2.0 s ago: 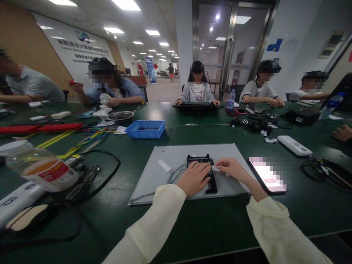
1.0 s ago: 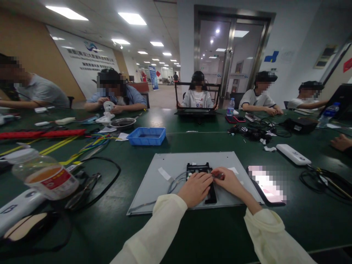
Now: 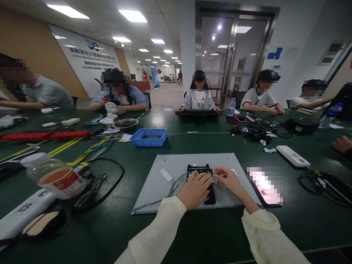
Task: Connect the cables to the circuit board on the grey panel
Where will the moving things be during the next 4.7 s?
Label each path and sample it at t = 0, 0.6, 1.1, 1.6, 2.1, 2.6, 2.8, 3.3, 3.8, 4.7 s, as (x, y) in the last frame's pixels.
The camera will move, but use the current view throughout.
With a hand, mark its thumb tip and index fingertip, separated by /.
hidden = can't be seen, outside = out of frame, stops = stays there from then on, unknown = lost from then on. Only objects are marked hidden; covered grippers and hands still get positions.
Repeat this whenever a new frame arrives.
long white tape strip: (166, 175) (167, 173) (170, 177) (177, 187) (176, 184) (178, 185) (179, 185) stops
left hand: (210, 191)/(215, 180) (165, 173)/(163, 165) (168, 169)/(168, 170) (173, 177)/(173, 178) (174, 179)/(178, 175) (176, 185)/(178, 183) (178, 185)/(179, 182) stops
right hand: (217, 176)/(214, 170) (221, 171)/(220, 168) (220, 173)/(218, 171) (189, 201)/(181, 190) (177, 215)/(174, 201) (179, 208)/(176, 198) (178, 211)/(176, 199) (179, 213)/(177, 202) (178, 215)/(178, 202) (181, 214)/(179, 201)

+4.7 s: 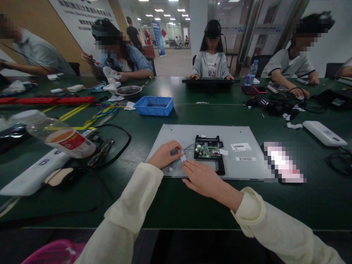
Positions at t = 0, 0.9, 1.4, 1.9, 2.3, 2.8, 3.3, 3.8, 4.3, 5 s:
long white tape strip: (183, 156) (181, 155) (180, 150) (177, 144) stops
short white tape strip: (224, 152) (224, 151) (226, 150) (238, 149) (235, 147) (235, 146) (234, 146) (239, 147) stops
left hand: (183, 154)/(182, 152) (184, 157)/(186, 152) (179, 154)/(183, 153) (175, 153)/(175, 152) (205, 137)/(204, 137) (202, 131)/(202, 133) (199, 134)/(200, 133) (204, 174)/(200, 157) stops
right hand: (183, 180)/(182, 168) (226, 151)/(222, 145) (231, 151)/(228, 148) (244, 149)/(243, 147) (240, 150)/(236, 147) (241, 150)/(236, 147) (240, 151)/(234, 147) (229, 167)/(223, 157) (224, 177)/(218, 163) (222, 177)/(217, 161)

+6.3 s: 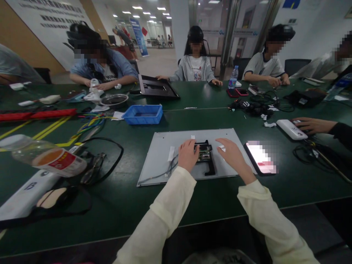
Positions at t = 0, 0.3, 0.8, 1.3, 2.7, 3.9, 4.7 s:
short white tape strip: (222, 148) (222, 148) (222, 148) (222, 148) (223, 148) (212, 154) (210, 153)
left hand: (197, 145)/(197, 142) (190, 148)/(192, 145) (190, 149)/(192, 144) (190, 149)/(190, 143) (208, 158)/(211, 153) (208, 161)/(212, 156) (206, 161)/(211, 157)
right hand: (219, 147)/(214, 140) (197, 139)/(193, 135) (194, 137)/(195, 139) (195, 143)/(194, 145) (227, 151)/(224, 148) (215, 154)/(214, 153) (213, 155)/(212, 155)

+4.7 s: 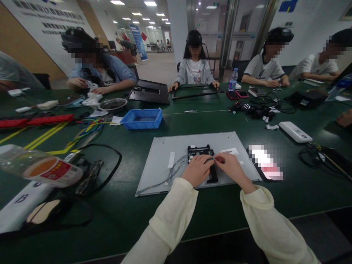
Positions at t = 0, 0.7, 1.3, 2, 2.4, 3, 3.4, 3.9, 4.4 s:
long white tape strip: (171, 159) (171, 159) (172, 158) (178, 166) (177, 166) (177, 165) (176, 165) (176, 165) (178, 168)
left hand: (209, 168)/(214, 163) (206, 164)/(212, 157) (170, 159)/(174, 149) (172, 159)/(172, 160) (173, 161)/(175, 159) (173, 175)/(173, 165) (176, 176)/(181, 167) (176, 178)/(182, 169) (179, 176)/(179, 165)
right hand: (216, 161)/(214, 161) (220, 158)/(217, 158) (220, 159)/(217, 160) (221, 159)/(217, 159) (187, 188)/(181, 176) (179, 195)/(177, 181) (180, 195)/(176, 181) (178, 203)/(177, 180) (184, 202)/(179, 186)

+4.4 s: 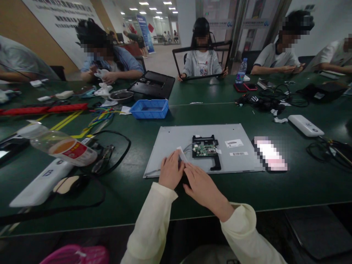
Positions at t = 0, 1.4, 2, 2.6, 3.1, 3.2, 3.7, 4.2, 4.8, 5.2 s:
long white tape strip: (181, 154) (180, 140) hidden hidden hidden hidden (179, 144) stops
short white tape strip: (218, 151) (221, 149) (229, 144) (230, 144) (229, 145) (229, 145) (231, 146) stops
left hand: (182, 161)/(182, 151) (179, 150)/(183, 149) (194, 141)/(196, 140) (197, 128)/(198, 128) (193, 132)/(193, 128) (189, 138)/(188, 131) (185, 149)/(182, 140) (187, 136)/(187, 128) (199, 142)/(199, 136) (198, 143)/(198, 138)
right hand: (186, 184)/(182, 170) (224, 148)/(223, 149) (231, 143)/(229, 139) (228, 143)/(226, 142) (229, 144)/(226, 142) (228, 144)/(225, 142) (227, 145)/(225, 142) (230, 144)/(225, 143) (227, 147)/(224, 143) (221, 140)/(216, 136)

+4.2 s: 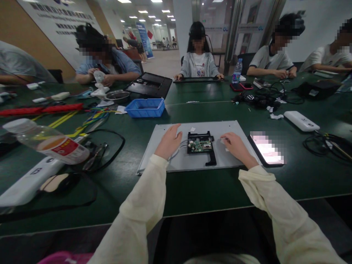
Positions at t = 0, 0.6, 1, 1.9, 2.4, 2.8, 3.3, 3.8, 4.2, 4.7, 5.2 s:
short white tape strip: (223, 141) (221, 141) (221, 140) (221, 140) (221, 140) (221, 140) (221, 140) (221, 140) (218, 141) (217, 141) (210, 145)
left hand: (181, 132)/(181, 124) (193, 138)/(193, 132) (192, 139)/(193, 134) (191, 139)/(193, 137) (191, 140)/(193, 137) (191, 139)/(193, 137) (191, 140)/(193, 137) (191, 138)/(194, 135) (205, 149)/(207, 144) (205, 150)/(208, 146) (208, 153)/(213, 146)
right hand: (225, 140)/(220, 139) (222, 143)/(219, 139) (215, 136)/(210, 132) (195, 129)/(194, 131) (194, 132)/(193, 133) (196, 132)/(193, 133) (198, 132)/(194, 133) (210, 127)/(206, 127) (224, 144)/(224, 141) (223, 142)/(222, 142) (215, 145)/(215, 145)

